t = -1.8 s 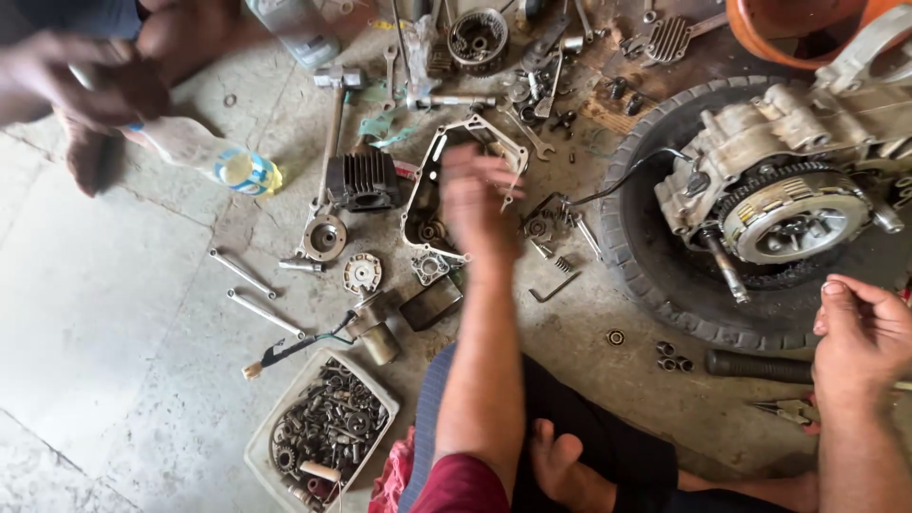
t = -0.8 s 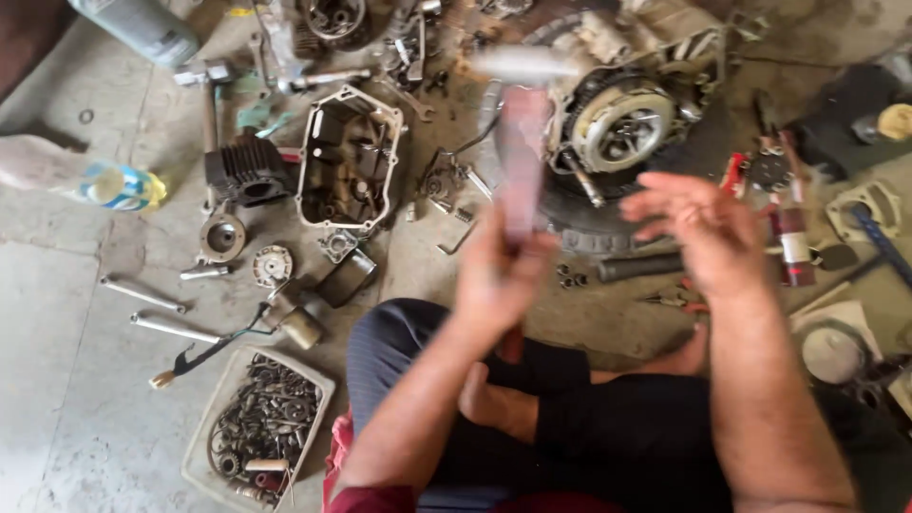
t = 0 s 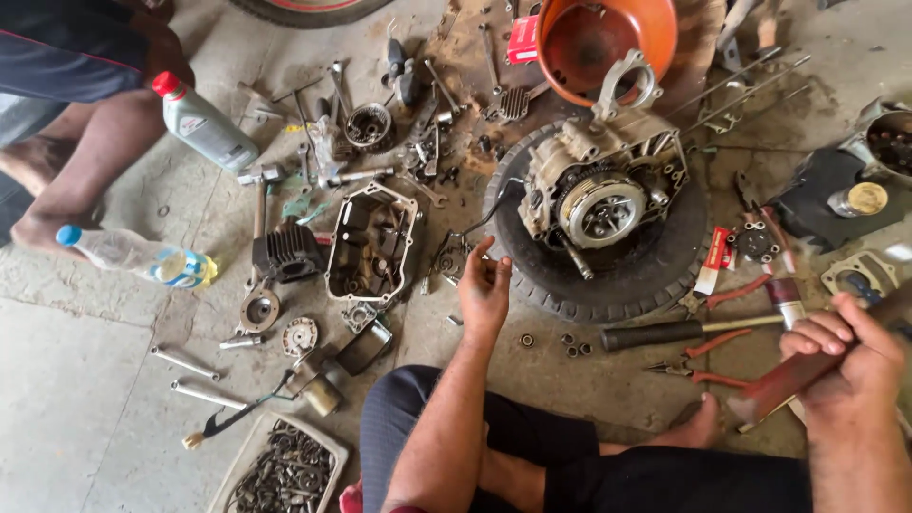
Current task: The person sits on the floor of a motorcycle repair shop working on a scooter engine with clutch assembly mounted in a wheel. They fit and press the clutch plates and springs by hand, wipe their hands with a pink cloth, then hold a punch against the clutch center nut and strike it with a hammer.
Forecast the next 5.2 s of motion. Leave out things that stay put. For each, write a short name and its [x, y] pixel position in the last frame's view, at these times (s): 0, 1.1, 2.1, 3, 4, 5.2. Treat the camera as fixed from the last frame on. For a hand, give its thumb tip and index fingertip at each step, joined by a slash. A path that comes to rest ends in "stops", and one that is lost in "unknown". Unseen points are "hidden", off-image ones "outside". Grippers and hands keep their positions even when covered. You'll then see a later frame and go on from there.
red-handled ball-peen hammer: [841, 346] [792, 280] [782, 272] [739, 255] [772, 263] [764, 265]
left hand: [508, 260]/[489, 238] [515, 283]/[509, 265] [498, 276]/[490, 261] [527, 230]/[523, 217] [473, 262]/[468, 248] [469, 266]/[463, 252]
right hand: [855, 302]/[854, 315] [777, 263]/[774, 254] [767, 251]/[766, 244] [710, 263]/[722, 250] [744, 259]/[757, 253] [738, 258]/[749, 253]

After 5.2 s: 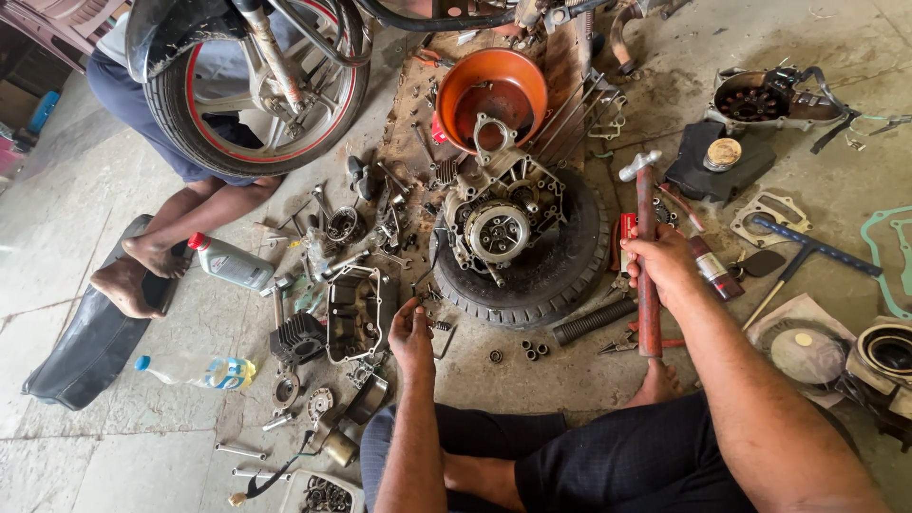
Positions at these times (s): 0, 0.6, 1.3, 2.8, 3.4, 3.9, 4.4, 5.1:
red-handled ball-peen hammer: [647, 242] [647, 246] [644, 248] [645, 248] [645, 244] [646, 242] [649, 242] [599, 273]
left hand: [420, 310]/[416, 300] [411, 297]/[406, 288] [381, 181]/[396, 186] [375, 200]/[386, 203] [373, 204]/[383, 207] [371, 208]/[380, 212] [383, 307]/[394, 303] [415, 337]/[421, 333]
right hand: [623, 243]/[634, 237] [624, 246]/[633, 240] [624, 247]/[631, 240] [624, 246]/[633, 242] [624, 244]/[634, 241] [625, 243]/[633, 237] [627, 242]/[638, 238] [580, 278]/[583, 268]

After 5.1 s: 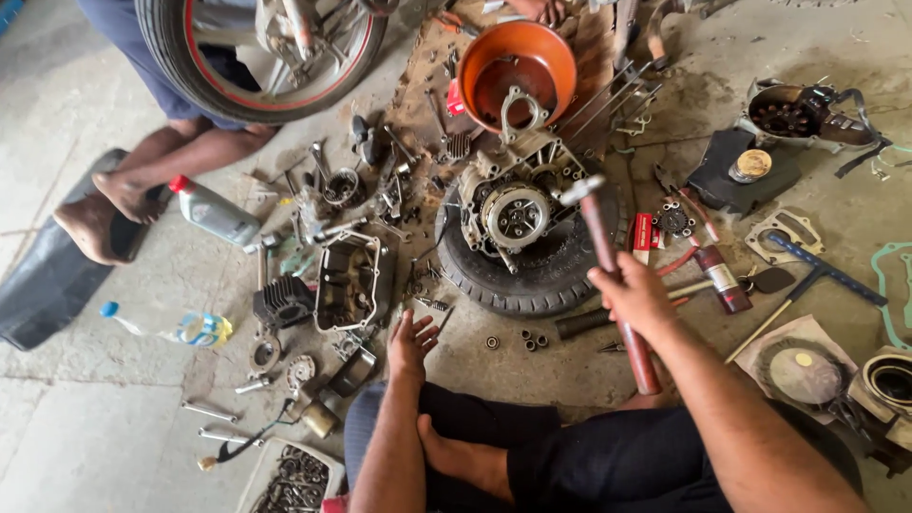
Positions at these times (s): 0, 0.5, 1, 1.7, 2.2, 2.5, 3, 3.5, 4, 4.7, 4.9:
red-handled ball-peen hammer: [611, 271] [571, 283] [564, 285] [563, 283] [562, 288] [561, 287] [563, 281] [563, 287] [567, 286] [584, 282] [586, 284]
left hand: [405, 314]/[411, 310] [410, 311]/[418, 305] [406, 309]/[416, 302] [404, 309]/[414, 302] [403, 311]/[415, 303] [404, 311]/[414, 304] [405, 312]/[415, 304] [404, 312]/[413, 305] [406, 313]/[416, 305] [390, 317]/[400, 307] [371, 324]/[382, 311]
right hand: [592, 273]/[594, 264] [554, 285]/[562, 254] [549, 291]/[552, 267] [546, 292]/[548, 279] [547, 292]/[551, 287] [547, 293]/[548, 278] [549, 287]/[550, 278] [547, 292]/[546, 278] [552, 287]/[557, 287] [571, 288]/[574, 285] [572, 289]/[576, 286]

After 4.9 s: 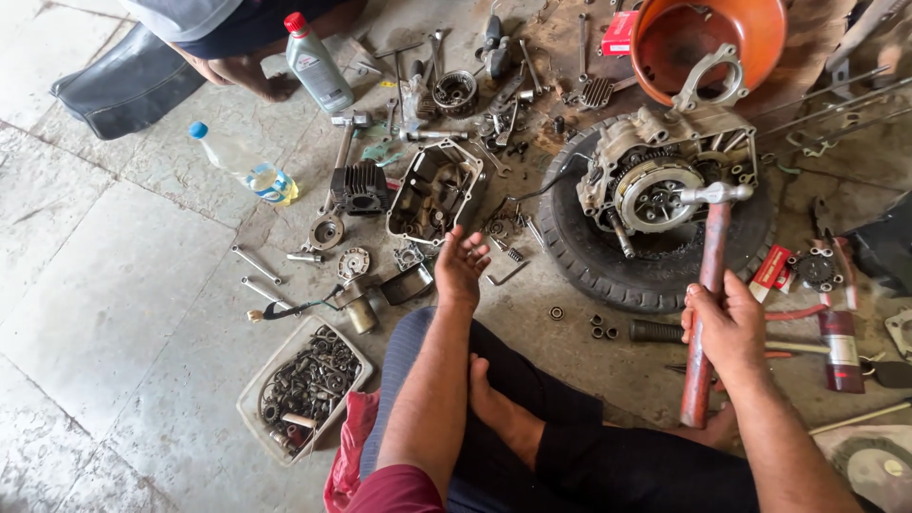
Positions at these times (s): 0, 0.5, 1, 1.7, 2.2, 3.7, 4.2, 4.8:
red-handled ball-peen hammer: [710, 288] [715, 288] [709, 291] [709, 292] [709, 289] [728, 287] [746, 281] [839, 287]
steel punch: hidden hidden hidden hidden hidden [376, 135] [518, 256] [711, 230]
handful of steel bolts: hidden hidden hidden [396, 200] [453, 227] [481, 258] stops
left hand: [450, 235]/[462, 226] [373, 229]/[404, 205] [317, 182]/[343, 148] [356, 185]/[375, 159] [428, 197]/[441, 200] [345, 143]/[384, 119] [525, 227]/[535, 226] [764, 261]/[773, 237]
right hand: [691, 287]/[695, 285] [695, 289]/[696, 282] [693, 295]/[695, 294] [691, 293]/[694, 295] [691, 293]/[696, 295] [709, 292]/[713, 288] [725, 284]/[732, 286] [816, 292]/[825, 267]

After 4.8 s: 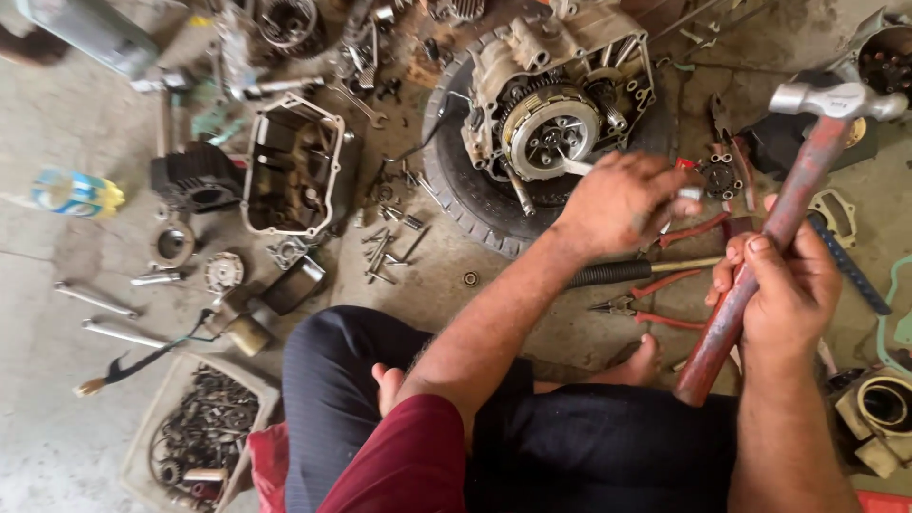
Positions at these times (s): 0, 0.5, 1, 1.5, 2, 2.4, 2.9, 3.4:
red-handled ball-peen hammer: [777, 231] [748, 233] [779, 259] [717, 251] [717, 258] [720, 258] [810, 280] [723, 272]
steel punch: [630, 180] [616, 143] stops
left hand: [693, 210]/[700, 176] [694, 151]/[651, 140] [670, 148]/[655, 126] [666, 151]/[651, 132] [662, 165]/[649, 145] [649, 165]/[640, 156] [645, 165]/[643, 150] [639, 164]/[644, 149]
right hand: [753, 241]/[760, 206] [726, 247]/[735, 218] [751, 261]/[768, 224] [696, 265]/[707, 228] [702, 269]/[709, 233] [700, 263]/[707, 231] [764, 276]/[786, 240] [696, 275]/[711, 246]

